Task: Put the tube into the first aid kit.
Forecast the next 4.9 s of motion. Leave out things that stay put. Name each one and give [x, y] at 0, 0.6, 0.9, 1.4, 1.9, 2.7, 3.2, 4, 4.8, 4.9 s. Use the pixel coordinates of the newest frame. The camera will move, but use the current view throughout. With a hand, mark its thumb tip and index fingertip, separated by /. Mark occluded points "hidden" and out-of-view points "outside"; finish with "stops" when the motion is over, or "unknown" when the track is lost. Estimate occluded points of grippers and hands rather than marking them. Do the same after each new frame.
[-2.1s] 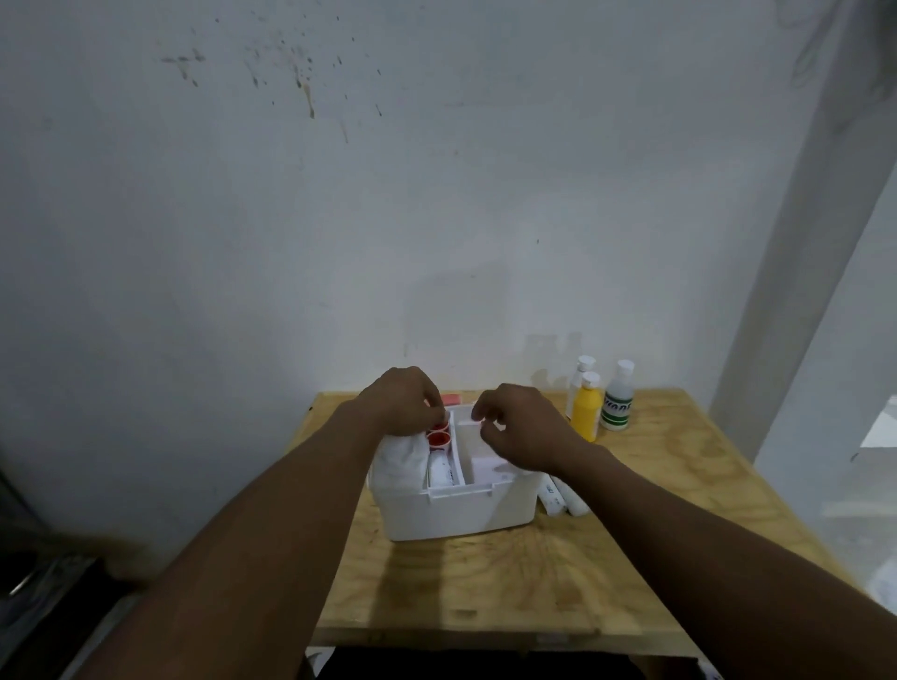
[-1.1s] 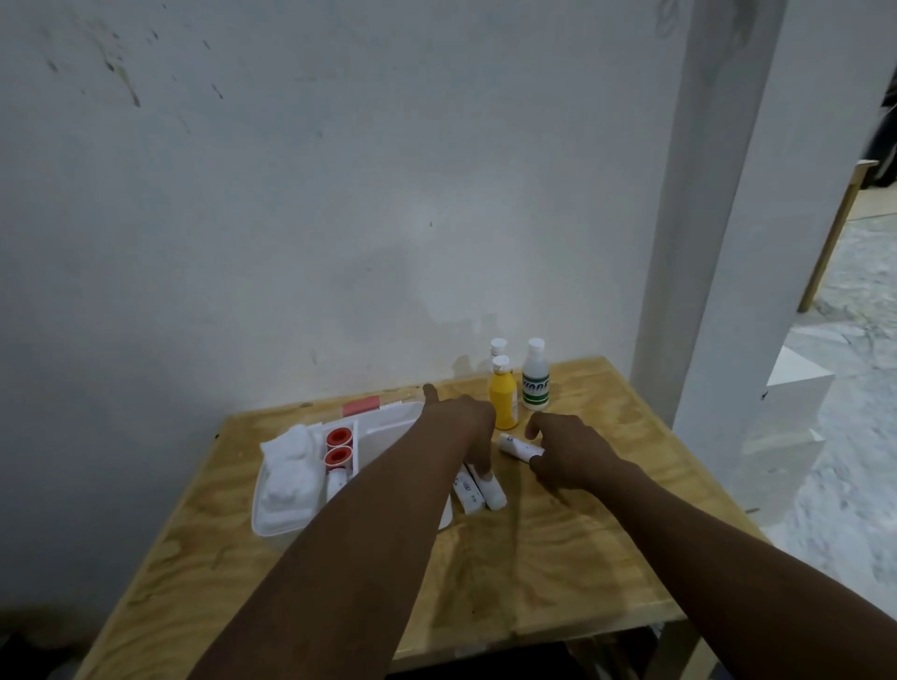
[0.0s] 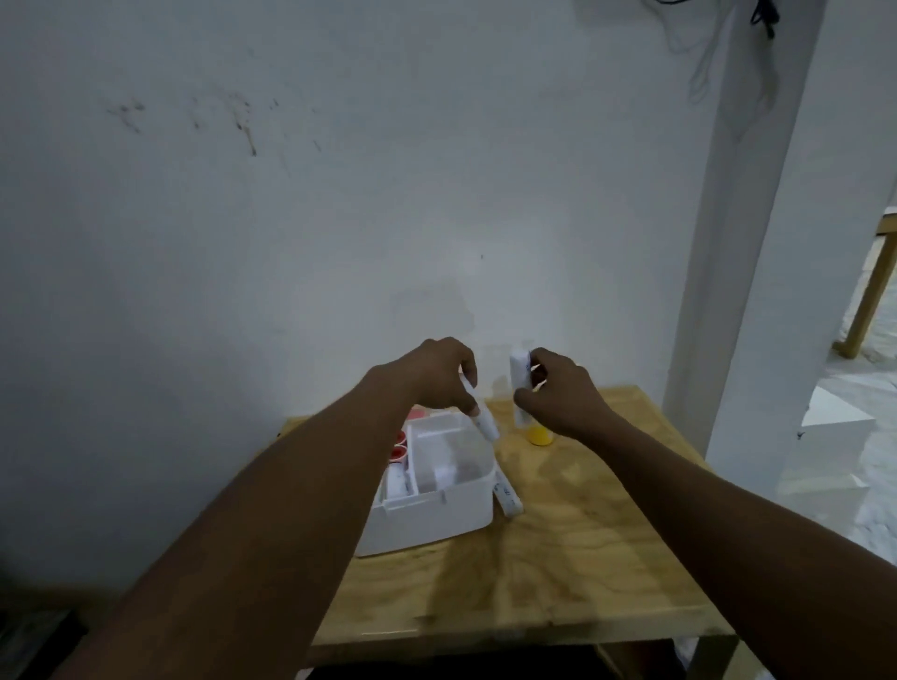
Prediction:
white wrapped tube: [479, 409] [429, 460] hidden hidden hidden hidden hidden [420, 488] [429, 486] [429, 486]
white wrapped tube: [521, 386] [449, 457] [448, 466] [444, 477] [450, 481] stops
left hand: [478, 411]/[471, 384] [436, 478]/[432, 445] [438, 496]/[430, 471] [433, 493]/[426, 469] [439, 495]/[434, 468] [457, 472]/[445, 478] [427, 476]/[438, 468] [424, 478]/[433, 470] [435, 479]/[429, 474] [436, 477]/[429, 473]
right hand: [518, 392]/[523, 377] [452, 475]/[457, 467] [450, 476]/[455, 482] [451, 474]/[439, 460] [458, 473]/[444, 464] [467, 469]/[457, 459] [454, 468]/[454, 469] [454, 466]/[460, 474] [459, 466]/[452, 473] [457, 467]/[450, 473]

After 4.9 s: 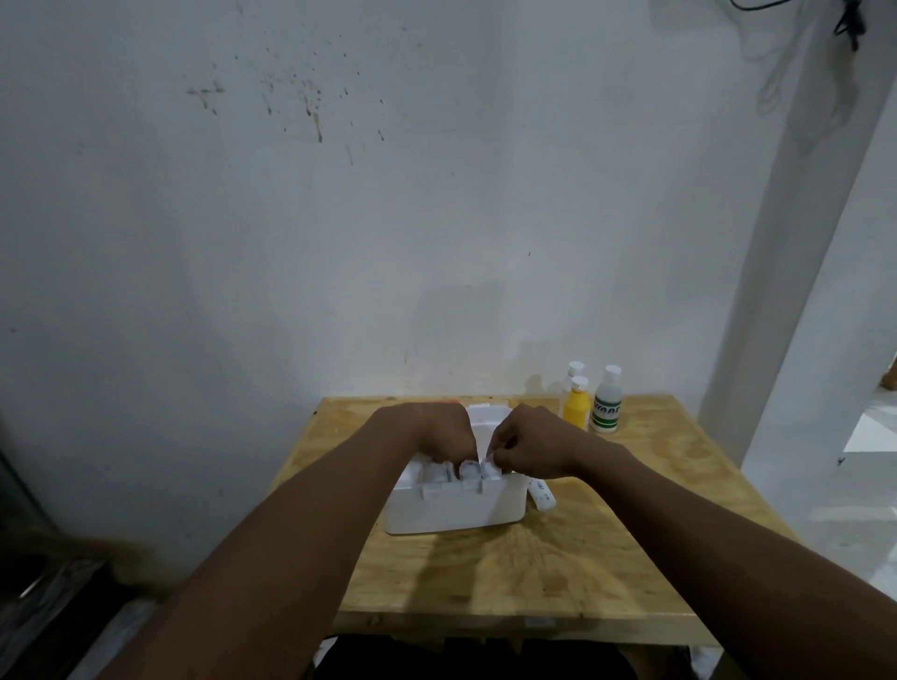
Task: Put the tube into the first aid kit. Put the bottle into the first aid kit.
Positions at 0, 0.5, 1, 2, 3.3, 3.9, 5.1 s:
white tube with blue print: [541, 492] [541, 492] [541, 492] [541, 492] [527, 396] [512, 461] [513, 461]
yellow bottle: [576, 407] [576, 407] [576, 407] [587, 396] [487, 375] [476, 442] [479, 451]
left hand: [475, 464]/[466, 460] [475, 455]/[466, 456] [495, 406]/[499, 413] [577, 391]/[578, 373] [484, 341]/[479, 337] [484, 432]/[468, 421] [526, 385]/[522, 368]
right hand: [497, 456]/[488, 461] [499, 439]/[498, 453] [546, 386]/[540, 390] [611, 387]/[617, 361] [535, 371]/[536, 377] [509, 460]/[505, 446] [573, 368]/[572, 357]

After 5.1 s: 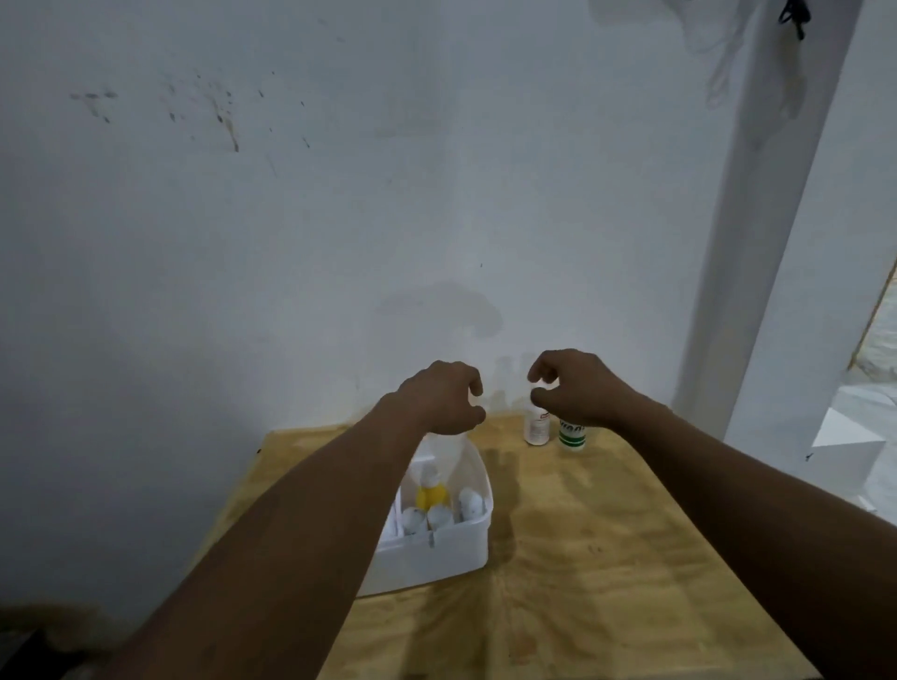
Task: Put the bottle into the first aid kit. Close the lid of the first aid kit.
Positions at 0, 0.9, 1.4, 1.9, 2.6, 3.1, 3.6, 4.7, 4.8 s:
clear lid with red latch and handle: [400, 436] [400, 436] [400, 436] [400, 436] [400, 436] [396, 427] [384, 369] [395, 462] [395, 461]
small white bottle: [537, 423] [526, 391] [419, 395] [426, 441] [426, 457] [426, 457] [426, 457] hidden hidden
white bottle with green label: [572, 428] [566, 400] [460, 410] [461, 470] [456, 474] [456, 474] [456, 474] hidden hidden
left hand: [483, 413]/[478, 393] [527, 382]/[520, 361] [427, 370]/[417, 349] [436, 442]/[429, 421] [398, 397]/[383, 409] [338, 400]/[331, 439] [267, 346]/[314, 396] [324, 450]/[313, 446] [325, 443]/[309, 447]
right hand: [532, 392]/[530, 378] [555, 383]/[565, 372] [453, 387]/[466, 375] [456, 468]/[458, 454] [453, 379]/[473, 395] [437, 391]/[458, 414] [466, 327]/[455, 362] [451, 436]/[466, 420] [459, 435]/[479, 420]

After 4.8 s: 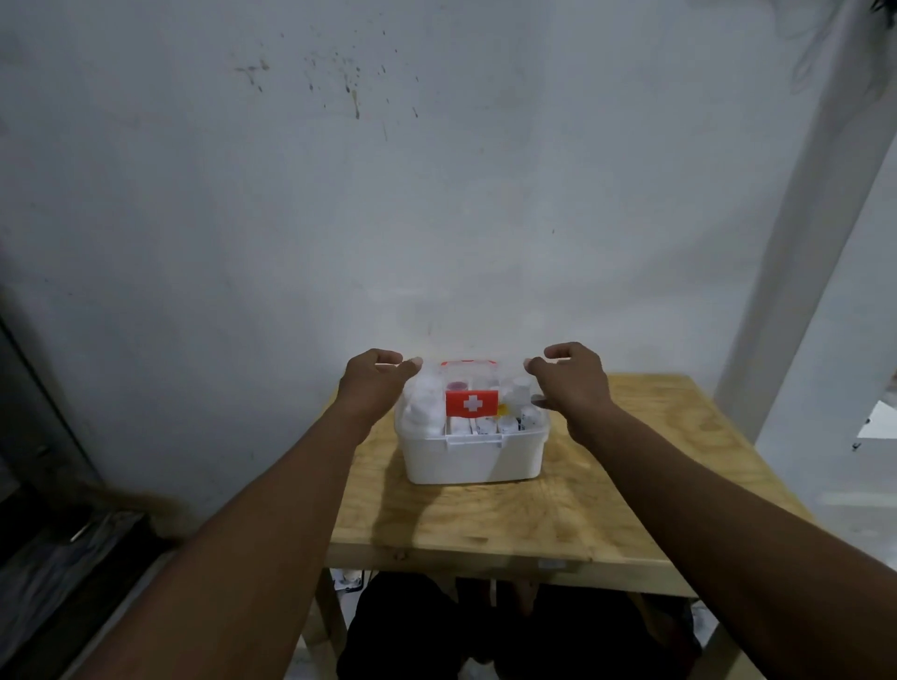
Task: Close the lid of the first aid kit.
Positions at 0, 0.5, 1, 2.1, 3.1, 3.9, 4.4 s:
white first aid kit box: [472, 444] [472, 444] [472, 444] [472, 444] [475, 446] [521, 382] [517, 384]
clear lid with red latch and handle: [471, 381] [468, 377] [471, 398] [469, 406] [470, 401] [522, 335] [519, 338]
yellow bottle: [503, 411] [503, 411] [503, 411] [503, 411] [491, 415] [539, 351] [534, 354]
left hand: [420, 357]/[403, 362] [419, 350]/[407, 361] [422, 382]/[407, 376] [438, 402]/[414, 375] [398, 392]/[403, 396] [471, 322]/[467, 333] [479, 323]/[472, 339]
right hand: [530, 361]/[545, 354] [510, 382]/[543, 368] [521, 411]/[549, 391] [476, 439]/[502, 386] [539, 384]/[531, 382] [569, 324]/[574, 330] [564, 330]/[565, 331]

